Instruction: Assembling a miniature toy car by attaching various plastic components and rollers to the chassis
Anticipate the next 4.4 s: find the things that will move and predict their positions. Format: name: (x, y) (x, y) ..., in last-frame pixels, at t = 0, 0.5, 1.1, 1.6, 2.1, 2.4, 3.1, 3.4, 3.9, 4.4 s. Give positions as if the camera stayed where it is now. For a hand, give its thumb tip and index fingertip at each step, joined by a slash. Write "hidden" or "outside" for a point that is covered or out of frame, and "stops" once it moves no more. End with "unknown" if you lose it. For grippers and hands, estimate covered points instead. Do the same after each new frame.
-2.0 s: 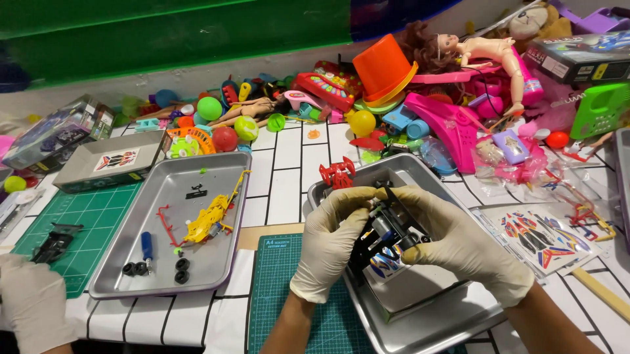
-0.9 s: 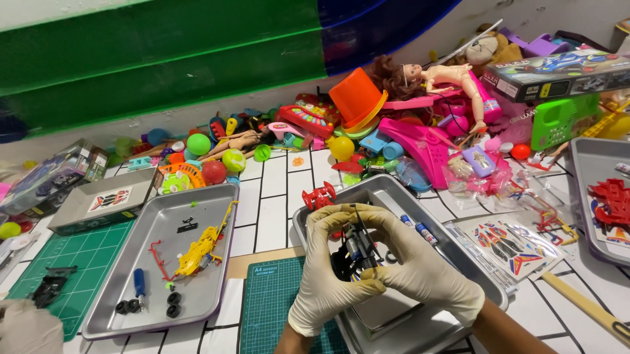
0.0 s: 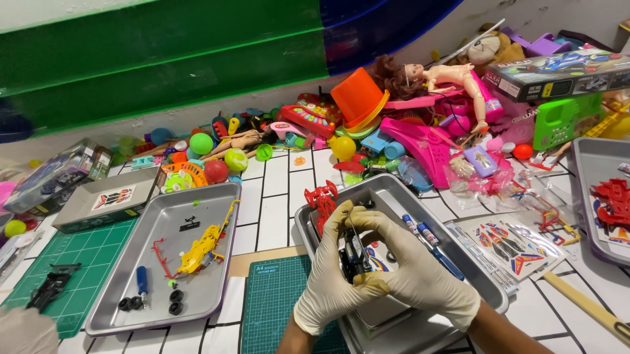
black toy car chassis: (353, 253) (354, 254) (352, 255) (352, 257) (352, 257) (353, 256) (354, 258) (355, 259) (361, 248) (356, 229)
left hand: (385, 280)/(347, 203) (381, 280)/(350, 207) (381, 281)/(346, 206) (381, 287)/(346, 202) (385, 279)/(353, 211) (384, 276)/(354, 213) (382, 279)/(352, 215) (384, 276)/(352, 214) (377, 285)/(334, 194) (364, 244)/(346, 209)
right hand: (353, 281)/(348, 225) (351, 280)/(348, 227) (354, 280)/(349, 223) (354, 286)/(348, 226) (350, 285)/(345, 233) (350, 283)/(342, 233) (352, 285)/(343, 231) (352, 284)/(342, 233) (377, 269)/(361, 212) (393, 236)/(374, 195)

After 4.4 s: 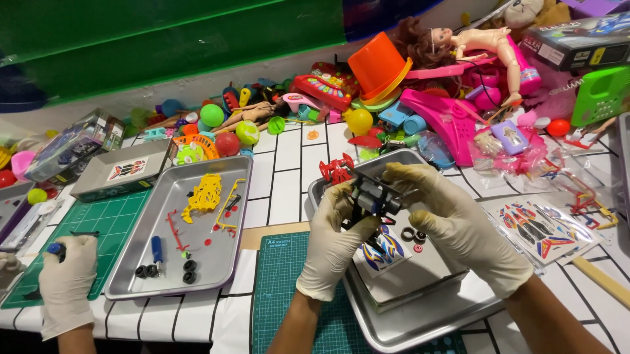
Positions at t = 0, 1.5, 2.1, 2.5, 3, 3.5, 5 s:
black toy car chassis: (370, 205) (356, 211) (348, 201) (345, 196) (335, 194) (330, 199) (311, 191)
black plastic wheel: (420, 236) (395, 193) (361, 185) (363, 194) (366, 196) (367, 195) hidden
left hand: (379, 220)/(360, 183) (347, 213)/(359, 191) (344, 204)/(335, 169) (360, 207)/(325, 173) (356, 205)/(315, 177) (353, 205)/(311, 184) (334, 195)/(301, 183)
right hand: (412, 213)/(392, 169) (394, 207)/(394, 181) (358, 198)/(357, 174) (360, 205)/(360, 183) (363, 208)/(361, 186) (364, 205)/(368, 189) (382, 216)/(381, 211)

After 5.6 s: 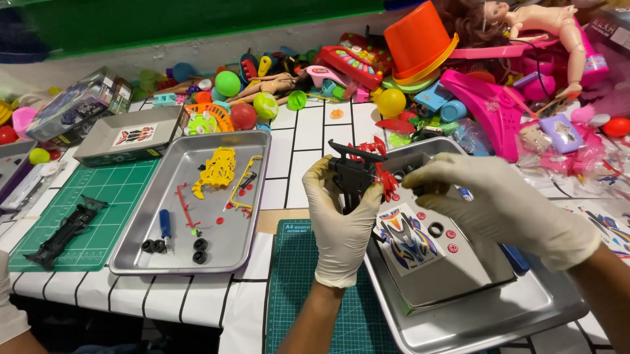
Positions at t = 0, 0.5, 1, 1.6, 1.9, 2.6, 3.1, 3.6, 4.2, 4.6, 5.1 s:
black toy car chassis: (354, 177) (367, 186) (367, 186) (370, 191) (374, 188) (402, 204) (403, 205) (407, 194) (391, 189) (380, 191) (382, 189)
black plastic wheel: (419, 189) (407, 187) (407, 187) (409, 190) (411, 191) (426, 225) (426, 226) (433, 206) (418, 176) (409, 180) (412, 178)
left hand: (380, 185)/(340, 160) (396, 197)/(347, 163) (393, 199)/(347, 163) (397, 203)/(351, 168) (405, 206)/(358, 160) (420, 232)/(389, 165) (415, 230)/(390, 166) (406, 214)/(383, 164) (371, 186)/(349, 158) (357, 184)/(346, 163) (361, 187)/(351, 165)
right hand: (418, 206)/(406, 186) (411, 202)/(408, 176) (405, 200)/(406, 179) (407, 197)/(412, 182) (410, 203)/(416, 177) (422, 243)/(394, 168) (421, 240)/(394, 169) (423, 219)/(404, 156) (418, 181)/(416, 160) (413, 187)/(412, 168) (412, 189)/(417, 165)

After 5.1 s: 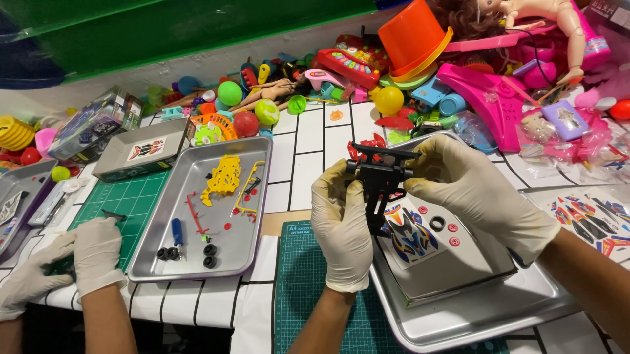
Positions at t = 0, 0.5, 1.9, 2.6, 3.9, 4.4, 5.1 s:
left hand: (356, 186)/(345, 165) (353, 186)/(343, 163) (349, 185)/(337, 162) (352, 186)/(338, 162) (351, 186)/(336, 162) stops
right hand: (409, 185)/(412, 161) (411, 177)/(400, 165) (407, 185)/(401, 158) (415, 172)/(396, 160) (414, 175)/(397, 166) (397, 208)/(391, 159) (394, 194)/(387, 171)

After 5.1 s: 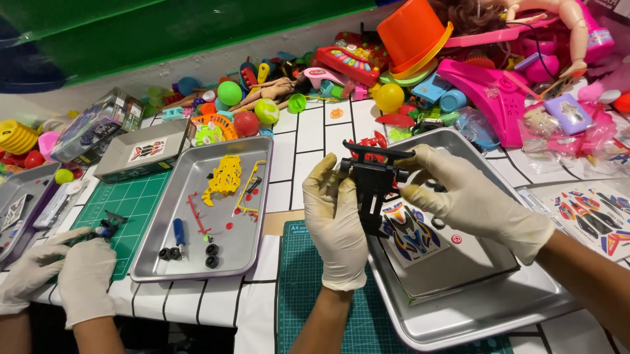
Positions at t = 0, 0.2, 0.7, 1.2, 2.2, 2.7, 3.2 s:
black toy car chassis: (371, 187) (376, 197) (409, 221) (407, 197) (365, 196) (371, 186) (392, 208)
black plastic wheel: (402, 176) (398, 187) hidden hidden (382, 161) (394, 167) (408, 173)
black rubber tire: (438, 223) (438, 223) (438, 223) (438, 223) (438, 223) (434, 193) (419, 171)
left hand: (349, 180)/(332, 163) (359, 179)/(344, 154) (388, 201)/(397, 192) (365, 198)/(379, 180) (375, 177)/(361, 170) (372, 179)/(356, 173) (391, 196)/(380, 177)
right hand: (395, 192)/(387, 169) (406, 192)/(392, 170) (397, 196)/(409, 167) (404, 177)/(418, 151) (430, 202)/(415, 203) (434, 202)/(422, 197) (421, 177)/(410, 159)

